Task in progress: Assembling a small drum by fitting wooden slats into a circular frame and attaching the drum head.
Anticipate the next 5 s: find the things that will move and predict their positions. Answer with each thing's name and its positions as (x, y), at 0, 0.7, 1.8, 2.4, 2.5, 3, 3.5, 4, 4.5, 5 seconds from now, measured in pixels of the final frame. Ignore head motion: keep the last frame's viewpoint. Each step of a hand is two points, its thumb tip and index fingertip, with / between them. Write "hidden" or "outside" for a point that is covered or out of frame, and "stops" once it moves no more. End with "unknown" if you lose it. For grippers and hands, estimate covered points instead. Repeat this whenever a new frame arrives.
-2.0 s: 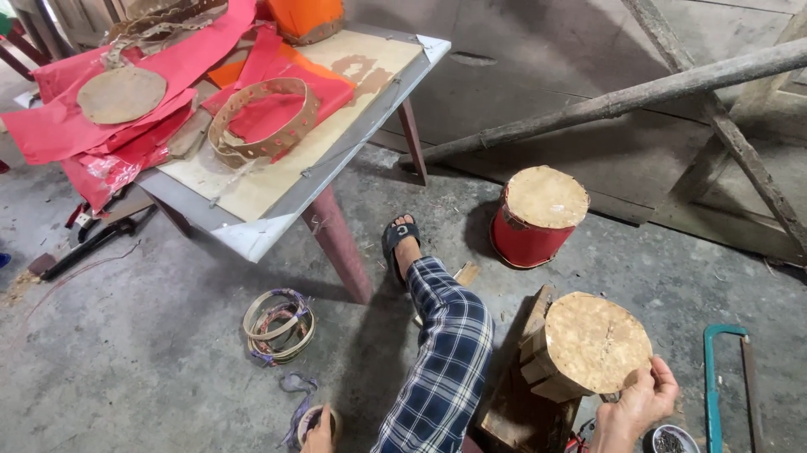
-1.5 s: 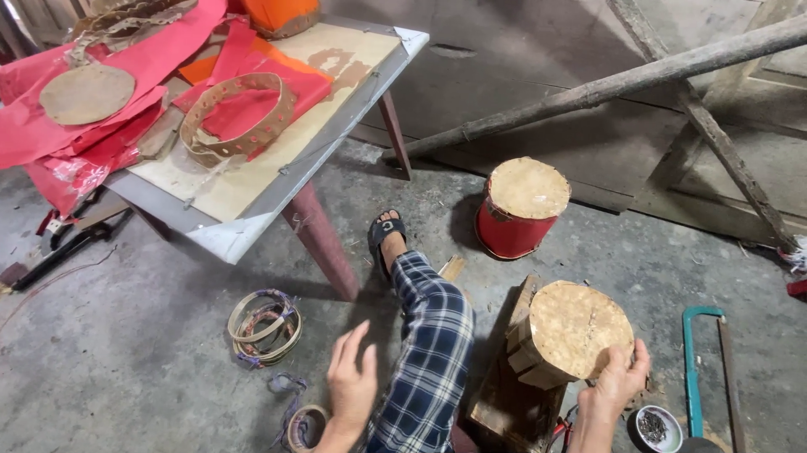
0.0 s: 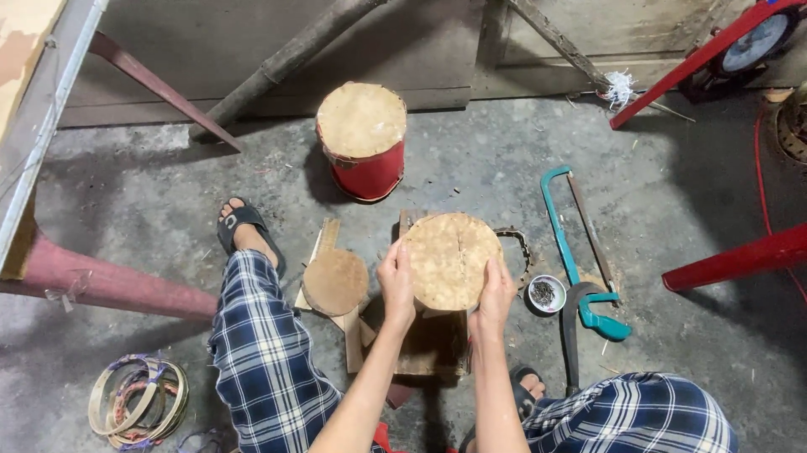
left hand: (403, 247)/(406, 234) (406, 250)/(405, 227) (472, 317)/(478, 262) (481, 316)/(473, 263) (479, 305)/(471, 259) (424, 253)/(402, 219) (404, 251)/(400, 235) (396, 251)/(397, 238) (396, 251)/(394, 237) (491, 283)/(482, 248)
right hand: (494, 258)/(493, 249) (490, 260)/(491, 253) (506, 249)/(487, 247) (504, 251)/(487, 251) (507, 249)/(489, 248) (482, 254)/(480, 247) (482, 253)/(477, 250) (484, 251)/(478, 248) (486, 252)/(481, 246) (527, 256)/(516, 238)

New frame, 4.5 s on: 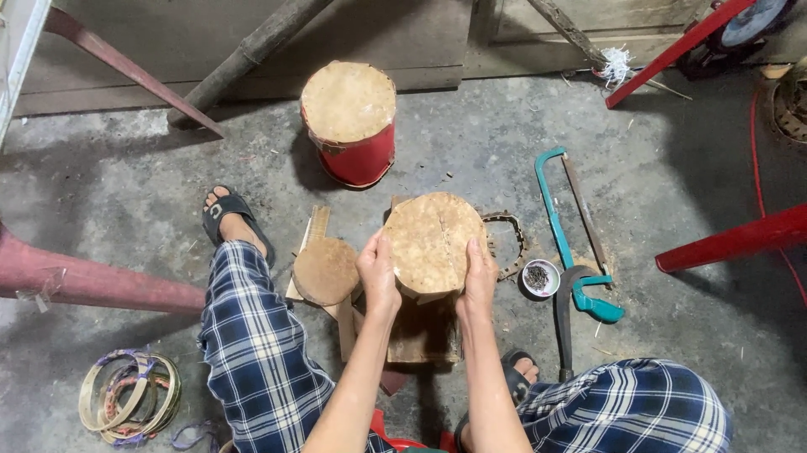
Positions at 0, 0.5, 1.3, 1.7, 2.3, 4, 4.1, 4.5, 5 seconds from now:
wooden slat drum with round tan head: (434, 245) (436, 237) (426, 223) (439, 230) (460, 245) (433, 241) (425, 244) (436, 239) (440, 236)
left hand: (384, 238)/(382, 224) (480, 270)/(472, 234) (460, 291)/(458, 256) (430, 312)/(433, 280) (364, 235)/(364, 221) unknown
right hand: (476, 238)/(471, 233) (516, 242)/(506, 224) (361, 291)/(351, 265) (409, 286)/(400, 267) (450, 273)/(445, 256) (445, 250)/(464, 238) (446, 254)/(463, 240) (480, 256)/(475, 237) (492, 298)/(488, 288)

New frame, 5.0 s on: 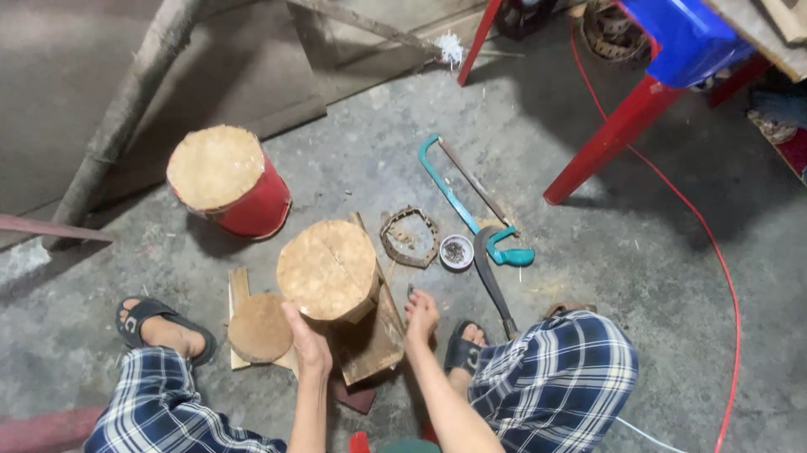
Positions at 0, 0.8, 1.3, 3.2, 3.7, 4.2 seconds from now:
red-handled pliers: (411, 299) (411, 309) (433, 309) hidden hidden hidden
left hand: (284, 307)/(303, 285) (259, 317)/(277, 295) (276, 323)/(279, 306) unknown
right hand: (421, 298)/(415, 290) (411, 329)/(428, 316) (452, 315)/(464, 302) (360, 255)/(360, 236) stops

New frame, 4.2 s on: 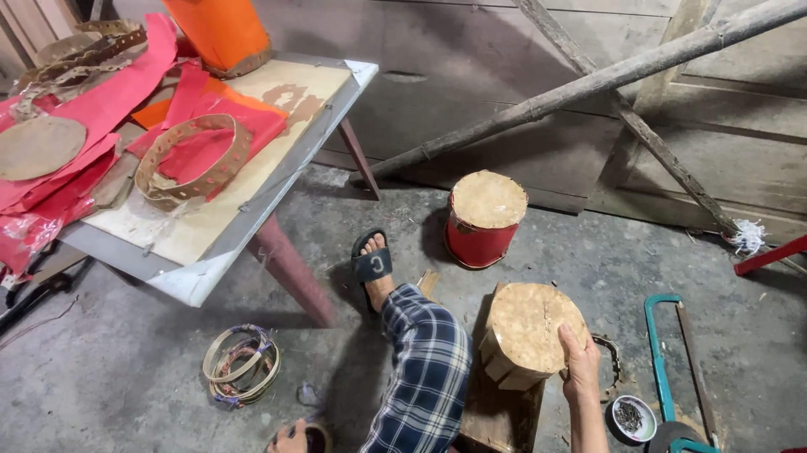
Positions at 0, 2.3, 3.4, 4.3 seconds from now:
left hand: (305, 410)/(286, 419) (272, 384)/(249, 367) (491, 313)/(486, 301) (498, 314)/(494, 280)

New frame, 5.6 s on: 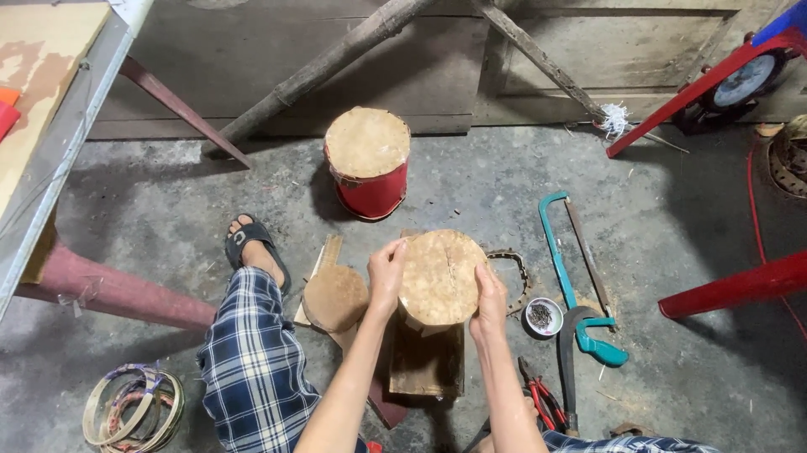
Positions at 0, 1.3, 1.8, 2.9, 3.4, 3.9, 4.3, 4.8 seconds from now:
left hand: (403, 246)/(407, 239) (402, 244)/(405, 238) (402, 258)/(404, 246) (412, 248)/(412, 241) (412, 246)/(404, 226) (484, 295)/(479, 264) (484, 291)/(478, 264) (480, 288)/(476, 264)
right hand: (479, 265)/(477, 256) (472, 268)/(470, 262) (479, 289)/(480, 279) (481, 284)/(482, 272) (479, 284)/(480, 273) (487, 291)/(481, 277) (505, 283)/(492, 265) (493, 284)/(484, 267)

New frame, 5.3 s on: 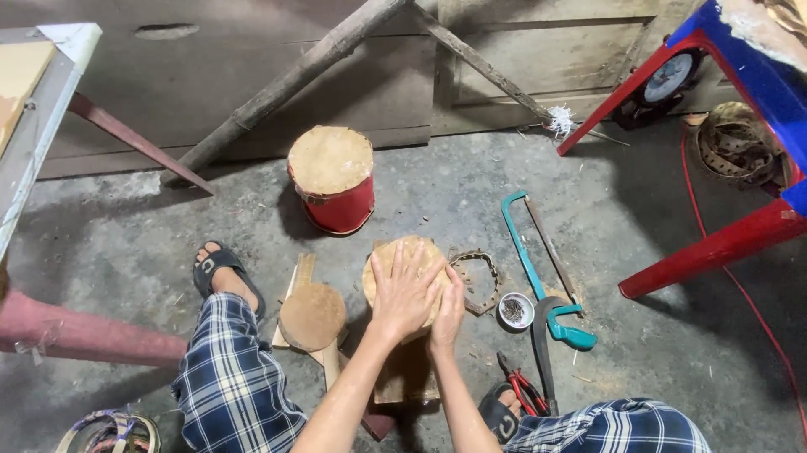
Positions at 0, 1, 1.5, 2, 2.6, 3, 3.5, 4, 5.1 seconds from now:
left hand: (437, 285)/(441, 265) (361, 271)/(365, 267) (356, 275)/(357, 269) (352, 275)/(359, 267) (364, 269)/(360, 260) (362, 270)/(359, 260) (412, 298)/(405, 271) (424, 314)/(423, 295) (390, 297)/(395, 278)
right hand: (449, 285)/(446, 266) (449, 282)/(449, 268) (440, 284)/(441, 272) (444, 285)/(444, 275) (438, 283)/(441, 273) (443, 287)/(439, 279) (464, 283)/(449, 272) (464, 284)/(447, 273) (442, 286)/(436, 281)

